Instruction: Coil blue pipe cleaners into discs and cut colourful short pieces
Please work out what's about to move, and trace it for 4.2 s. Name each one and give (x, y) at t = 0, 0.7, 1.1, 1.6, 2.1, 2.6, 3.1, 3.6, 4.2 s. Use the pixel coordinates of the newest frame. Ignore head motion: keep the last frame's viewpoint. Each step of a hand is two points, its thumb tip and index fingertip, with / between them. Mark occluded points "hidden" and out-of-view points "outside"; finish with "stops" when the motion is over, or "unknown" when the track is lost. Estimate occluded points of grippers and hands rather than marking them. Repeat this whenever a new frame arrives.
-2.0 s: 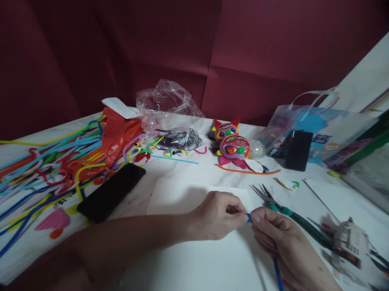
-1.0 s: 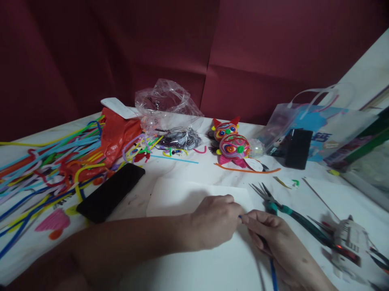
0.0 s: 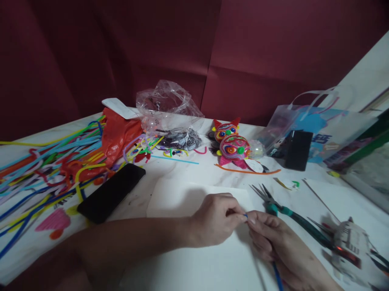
left hand: (244, 216)/(244, 223) (250, 216)/(251, 215) (248, 202)/(240, 192) (231, 150)/(227, 149) (233, 148)/(230, 149) (235, 148)/(232, 149) (236, 147)/(233, 150) (234, 145)/(232, 150) (241, 218)/(244, 223)
right hand: (246, 215)/(252, 231) (248, 215)/(252, 227) (247, 208)/(246, 223) (249, 206)/(247, 219) (247, 206)/(246, 222) (248, 206)/(247, 222) (247, 207)/(245, 222) (250, 206)/(248, 221) (244, 214)/(244, 229)

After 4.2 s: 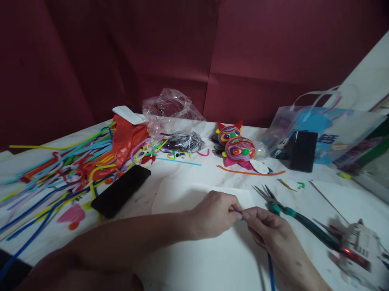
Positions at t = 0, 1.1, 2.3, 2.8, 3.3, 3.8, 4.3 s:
blue pipe cleaner: (241, 215) (244, 212) (240, 217) (249, 216) (251, 215) (242, 215) (244, 219)
left hand: (241, 215)/(244, 219) (243, 211)/(243, 214) (240, 215)/(242, 227) (247, 215)/(251, 220) (248, 214)/(252, 214) (244, 219)/(251, 221) (244, 215)/(244, 222)
right hand: (243, 210)/(244, 226) (243, 211)/(249, 231) (241, 212)/(243, 230) (247, 215)/(258, 237) (248, 212)/(250, 235) (245, 214)/(259, 241) (245, 215)/(255, 236)

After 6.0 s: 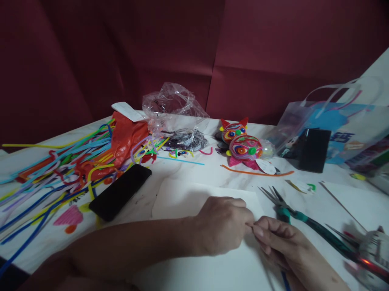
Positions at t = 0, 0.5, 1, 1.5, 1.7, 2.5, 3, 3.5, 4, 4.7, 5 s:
blue pipe cleaner: (252, 227) (254, 234) (257, 223) (257, 224) (258, 225) (258, 225) (252, 232) (264, 231) (269, 235) (253, 230) (259, 235)
left hand: (250, 226)/(245, 232) (252, 233)/(249, 240) (257, 225)/(258, 228) (258, 221)/(256, 228) (259, 223)/(260, 231) (257, 227)/(262, 225) (250, 229)/(246, 236) (272, 234)/(265, 239) (278, 243)/(269, 239) (241, 230)/(239, 234) (258, 232)/(251, 237)
right hand: (252, 224)/(264, 245) (252, 232)/(267, 256) (258, 226)/(262, 240) (259, 226)/(270, 246) (255, 226)/(261, 243) (256, 224)/(259, 237) (252, 230)/(265, 251) (263, 230)/(267, 245) (271, 237)/(257, 242) (249, 228)/(256, 243) (254, 230)/(272, 254)

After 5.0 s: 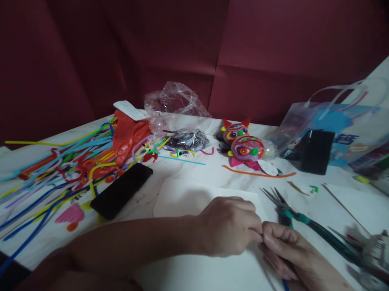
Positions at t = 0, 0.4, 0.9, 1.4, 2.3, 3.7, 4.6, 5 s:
blue pipe cleaner: (262, 236) (269, 234) (266, 232) (263, 225) (270, 236) (257, 230) (263, 227) (264, 227)
left hand: (260, 233)/(253, 238) (276, 233)/(266, 239) (270, 230)/(265, 235) (263, 227)/(262, 229) (276, 238)/(274, 241) (254, 226)/(247, 231) (263, 227)/(263, 230) (265, 230)/(268, 229)
right hand: (257, 231)/(275, 256) (269, 235)/(272, 248) (266, 231)/(273, 249) (263, 228)/(264, 241) (272, 235)/(270, 248) (255, 226)/(267, 250) (263, 229)/(267, 245) (265, 226)/(272, 246)

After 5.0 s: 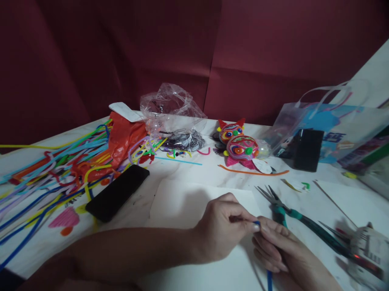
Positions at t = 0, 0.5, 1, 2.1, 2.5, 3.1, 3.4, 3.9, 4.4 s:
blue pipe cleaner: (257, 224) (248, 230) (247, 233) (250, 225) (251, 229) (258, 225) (250, 222) (248, 234) (256, 226)
left hand: (258, 227)/(261, 225) (245, 225)/(246, 232) (243, 232)/(241, 238) (246, 225)/(249, 228) (249, 224)/(247, 233) (259, 228)/(261, 229) (251, 226)/(256, 226) (245, 230)/(238, 235) (258, 227)/(256, 233)
right hand: (258, 223)/(264, 242) (247, 227)/(257, 247) (247, 228)/(257, 249) (249, 221)/(256, 237) (250, 224)/(264, 249) (257, 228)/(255, 237) (252, 221)/(261, 242) (247, 229)/(260, 252) (258, 227)/(264, 242)

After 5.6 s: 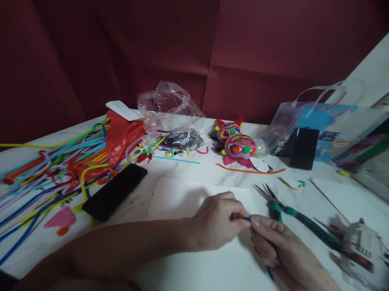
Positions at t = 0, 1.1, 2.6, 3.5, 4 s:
blue pipe cleaner: (247, 219) (249, 219) hidden (249, 219) (247, 227)
left hand: (249, 222)/(250, 224) (249, 222)/(250, 225) (240, 226)/(241, 231) (254, 224)/(251, 222) (248, 230)/(247, 232)
right hand: (249, 217)/(258, 239) (251, 219)/(261, 240) (242, 222)/(251, 243) (250, 219)/(260, 241) (247, 223)/(262, 250)

